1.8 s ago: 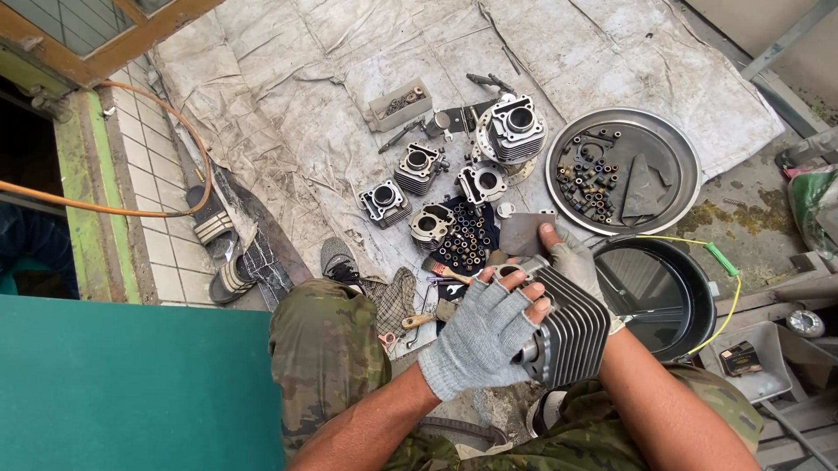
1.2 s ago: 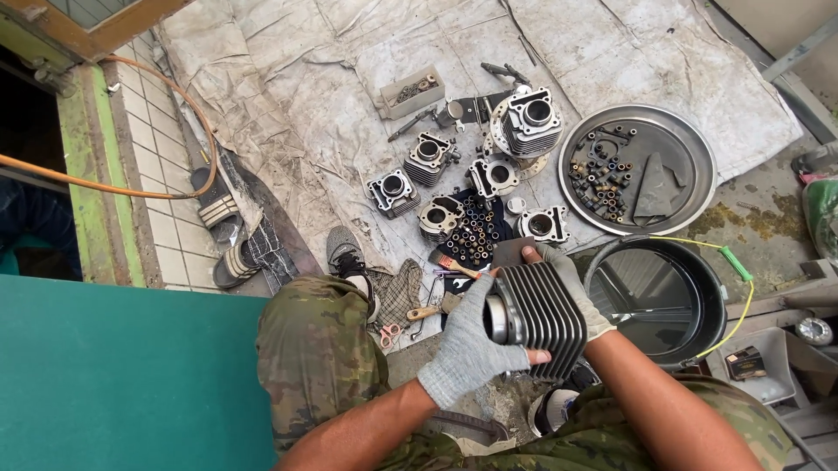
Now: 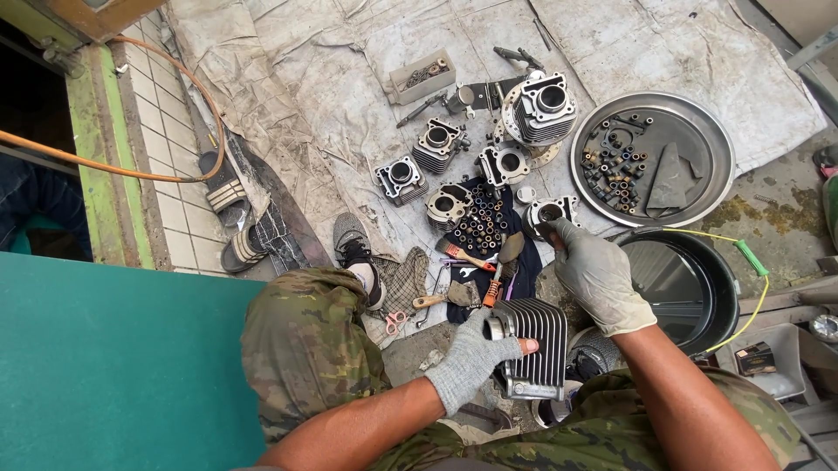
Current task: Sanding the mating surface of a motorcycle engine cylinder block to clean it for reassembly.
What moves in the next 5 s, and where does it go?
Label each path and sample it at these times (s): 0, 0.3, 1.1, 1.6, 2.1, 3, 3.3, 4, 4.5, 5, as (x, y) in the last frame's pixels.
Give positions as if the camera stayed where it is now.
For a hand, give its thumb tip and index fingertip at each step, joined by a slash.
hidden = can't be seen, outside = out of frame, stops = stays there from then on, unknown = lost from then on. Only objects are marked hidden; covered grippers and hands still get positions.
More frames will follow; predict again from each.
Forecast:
dark finned cylinder block: (529, 347) (528, 346) (529, 348) (517, 327) (435, 271) (399, 230) (405, 235) (400, 242) stops
cylinder block with greenish gasket face: (448, 204) (448, 204) (448, 204) (448, 204) (448, 204) (448, 204) (448, 204) (454, 199) (455, 197) (472, 204)
piece of sandpaper: (549, 233) (546, 232) (545, 232) (554, 227) (562, 224) (556, 220) (558, 221) (559, 227) (560, 228) (572, 216)
left hand: (534, 343)/(512, 322) (536, 342)/(512, 321) (538, 345)/(509, 329) (534, 322)/(489, 298) (463, 265)/(421, 263) (413, 227)/(373, 231) (425, 234)/(384, 232) (473, 215)/(432, 188) (471, 211)/(437, 188) (483, 202)/(465, 196)
right hand: (553, 241)/(551, 228) (550, 239)/(549, 228) (550, 240)/(545, 226) (562, 232)/(556, 224) (570, 228)/(562, 221) (572, 240)/(557, 215) (572, 239)/(560, 219) (570, 249)/(564, 224) (572, 249)/(563, 225) (589, 227)/(575, 216)

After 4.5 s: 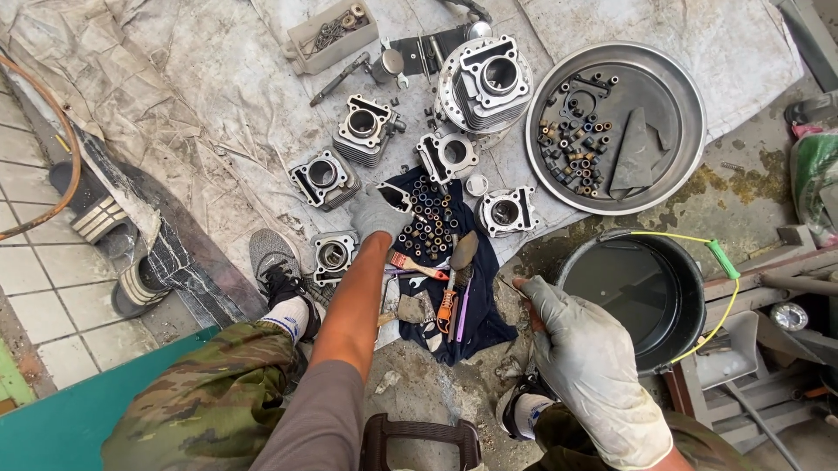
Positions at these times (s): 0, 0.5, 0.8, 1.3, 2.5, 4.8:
cylinder block with greenish gasket face: (392, 200) (408, 233) (441, 281) (442, 368) (381, 277) (376, 204)
piece of sandpaper: (516, 288) (531, 281) (553, 287) (545, 292) (547, 299) hidden
left hand: (412, 218)/(369, 190) (420, 236)/(398, 220) (417, 290)/(431, 258) (415, 343)/(456, 300) (375, 278)/(366, 280) (454, 185)/(422, 133)
right hand: (532, 318)/(520, 285) (553, 299)/(535, 279) (570, 304)/(556, 279) (570, 309)/(556, 283) (570, 325)/(553, 299) unknown

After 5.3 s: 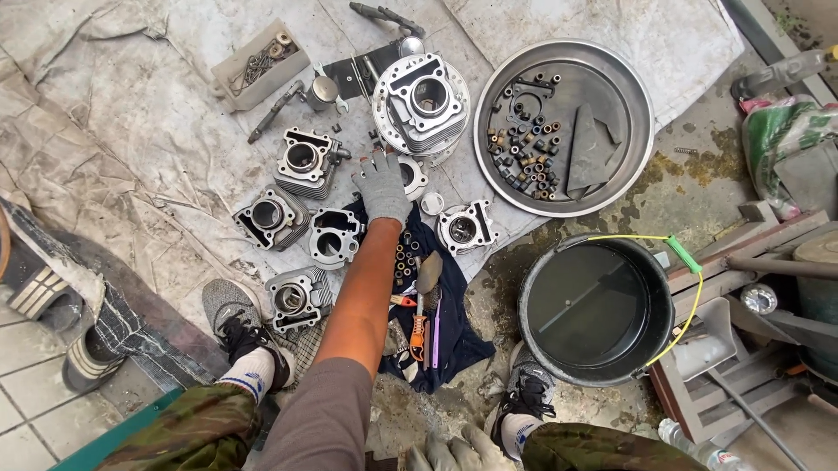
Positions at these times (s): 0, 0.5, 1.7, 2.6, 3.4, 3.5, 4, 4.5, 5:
silver round-finned cylinder block: (407, 175) (394, 182) (391, 418) (455, 466) (448, 454) (430, 443) outside outside outside
piece of sandpaper: hidden hidden (533, 381) (519, 390) (513, 410) (504, 435) outside (501, 385) (512, 434)
left hand: (399, 201)/(389, 155) (415, 212)/(372, 168) (319, 442)/(385, 408) outside (428, 465)/(467, 466) (380, 425)/(388, 431) outside unknown

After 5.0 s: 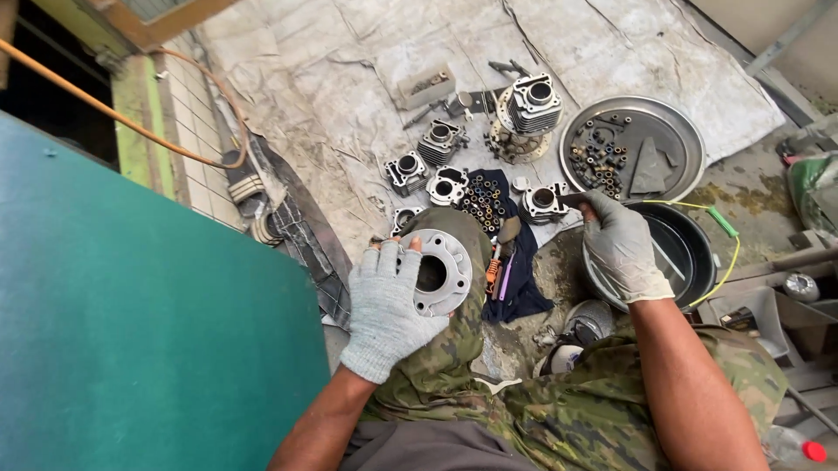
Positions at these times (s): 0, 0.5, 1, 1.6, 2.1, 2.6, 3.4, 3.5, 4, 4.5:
silver round-finned cylinder block: (432, 272) (447, 266) (443, 262) (448, 266) (447, 262) (452, 262) (448, 258) (450, 260) (450, 258) (438, 270)
piece of sandpaper: (576, 200) (468, 243) (470, 247) (477, 273) (449, 285) (477, 258) (478, 235) (478, 237) (478, 246) (465, 265)
left hand: (447, 313)/(419, 240) (464, 321)/(431, 232) (453, 316)/(393, 221) (464, 303)/(417, 240) (455, 295)/(392, 242) (469, 306)/(406, 243) (468, 323)/(399, 221) (473, 326)/(413, 225) (445, 313)/(437, 212) (429, 317)/(427, 225)
right hand: (582, 203)/(574, 194) (488, 259)/(469, 243) (486, 269)/(468, 244) (482, 305)/(475, 269) (433, 340)/(445, 280) (456, 304)/(475, 254) (463, 275)/(477, 230) (463, 276)/(477, 233) (465, 283)/(475, 242) (460, 301)/(464, 262)

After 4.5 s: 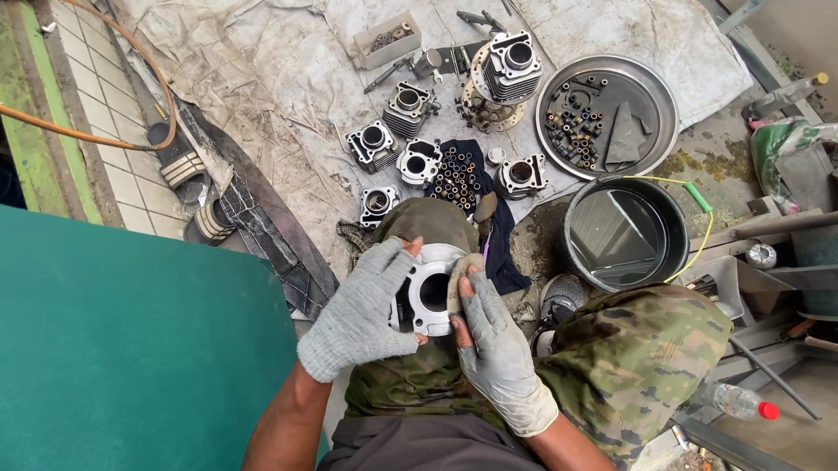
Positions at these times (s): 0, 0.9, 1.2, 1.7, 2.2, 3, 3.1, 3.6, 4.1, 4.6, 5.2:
silver round-finned cylinder block: (432, 289) (438, 270) stops
piece of sandpaper: (462, 281) (457, 242) (466, 267) (463, 266) (459, 253) (461, 285) (463, 288) (465, 286) (466, 286) (460, 278) (461, 238)
left hand: (425, 340)/(418, 240) (450, 314)/(437, 229) (454, 327)/(440, 237) (451, 328)/(438, 234) (456, 310)/(435, 222) (457, 309)/(427, 218) (458, 307)/(429, 220) (455, 310)/(431, 220) (456, 295)/(426, 220) (456, 316)/(429, 220) (453, 315)/(435, 231)
right hand: (458, 320)/(463, 281) (437, 295)/(452, 243) (444, 316)/(462, 265) (440, 315)/(458, 265) (440, 301)/(457, 249) (442, 339)/(457, 286) (445, 341)/(460, 287) (447, 339)/(464, 286) (443, 339)/(461, 287) (442, 330)/(460, 277) (442, 281)/(459, 239)

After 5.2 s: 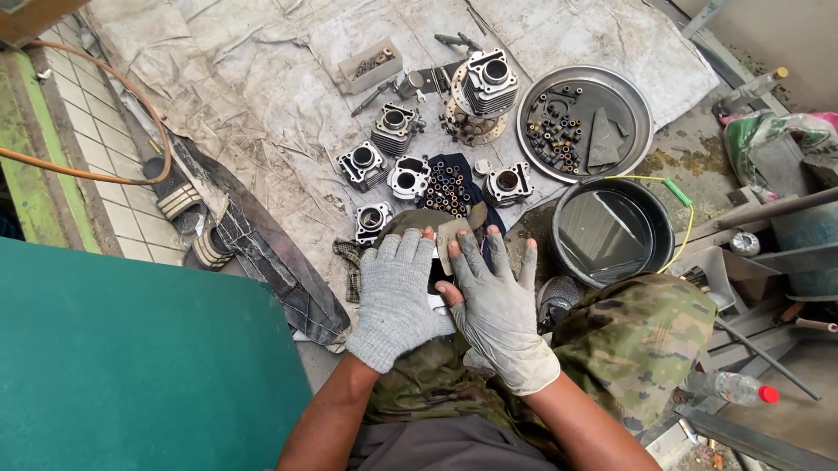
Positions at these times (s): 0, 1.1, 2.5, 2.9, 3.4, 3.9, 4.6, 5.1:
silver round-finned cylinder block: (436, 276) (431, 273) (422, 287) stops
piece of sandpaper: (453, 243) (452, 282) (477, 260) (429, 298) (464, 264) (440, 285) (438, 287) (449, 282)
left hand: (451, 318)/(428, 239) (446, 332)/(422, 237) (440, 323)/(350, 260) (435, 311)/(364, 268) (450, 317)/(371, 268) (440, 315)/(369, 267) (442, 311)/(374, 263) (445, 320)/(375, 271)
right hand: (438, 285)/(451, 245) (442, 330)/(451, 285) (487, 273)/(477, 252) (424, 351)/(425, 300) (455, 308)/(464, 263) (431, 344)/(439, 290) (430, 345)/(436, 292) (438, 327)/(450, 280)

